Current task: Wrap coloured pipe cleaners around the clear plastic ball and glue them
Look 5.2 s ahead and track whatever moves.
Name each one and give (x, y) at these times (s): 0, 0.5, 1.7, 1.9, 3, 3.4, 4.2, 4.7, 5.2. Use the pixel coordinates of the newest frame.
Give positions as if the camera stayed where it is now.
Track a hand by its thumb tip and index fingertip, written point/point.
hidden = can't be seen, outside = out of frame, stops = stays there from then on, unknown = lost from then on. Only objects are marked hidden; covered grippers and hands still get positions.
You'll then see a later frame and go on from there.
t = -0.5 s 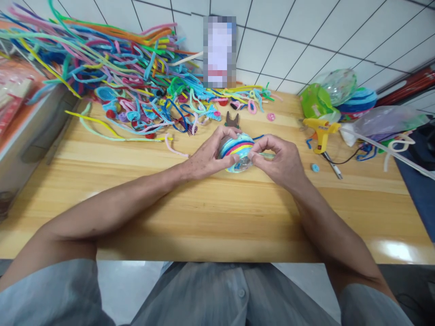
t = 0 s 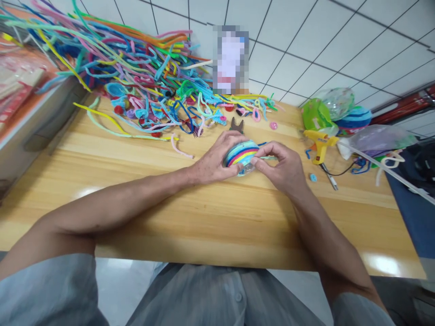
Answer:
yellow hot glue gun: (322, 139) (322, 139) (322, 139) (322, 136) (283, 167) stops
light blue pipe cleaner: (264, 158) (263, 158) (263, 149) (262, 146) (265, 142) stops
left hand: (243, 168)/(251, 143) (246, 167)/(249, 143) (243, 164)/(244, 141) (243, 163)/(244, 139) stops
right hand: (253, 158)/(256, 160) (252, 158)/(255, 159) (310, 149)/(320, 149) (311, 142)/(315, 145) (273, 173)/(271, 170) (274, 173)/(272, 172) stops

